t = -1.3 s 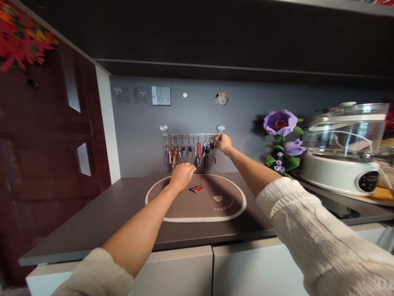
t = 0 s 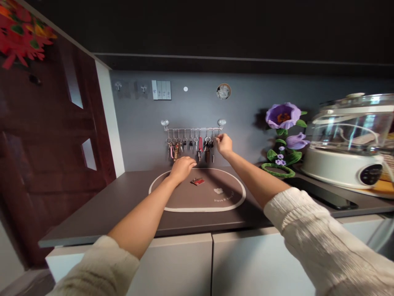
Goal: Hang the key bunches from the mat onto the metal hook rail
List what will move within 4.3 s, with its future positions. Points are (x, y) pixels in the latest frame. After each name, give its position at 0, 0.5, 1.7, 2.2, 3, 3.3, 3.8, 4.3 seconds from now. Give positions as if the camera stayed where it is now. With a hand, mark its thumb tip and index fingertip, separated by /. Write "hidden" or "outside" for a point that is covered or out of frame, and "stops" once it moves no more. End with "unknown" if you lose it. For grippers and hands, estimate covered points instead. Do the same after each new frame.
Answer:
small key bunch with red tag: (197, 181) (197, 181) (195, 174) (195, 174) (208, 164) (216, 155) (224, 142) (222, 143)
left hand: (195, 164)/(196, 165) (192, 174)/(199, 174) (194, 168)/(195, 166) (195, 164)/(197, 164) (197, 167)/(196, 170) (199, 170)/(199, 172) stops
right hand: (218, 139)/(216, 138) (207, 168)/(205, 168) (199, 169)/(197, 168) (196, 168)/(197, 169) (209, 158)/(210, 160) (217, 149)/(218, 150) (224, 136)/(225, 137) (221, 137)/(222, 139)

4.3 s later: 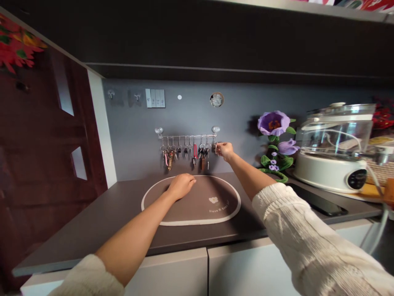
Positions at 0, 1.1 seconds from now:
left hand: (195, 181)/(195, 184) (179, 189)/(162, 156)
right hand: (215, 144)/(216, 146) (204, 177)/(214, 152)

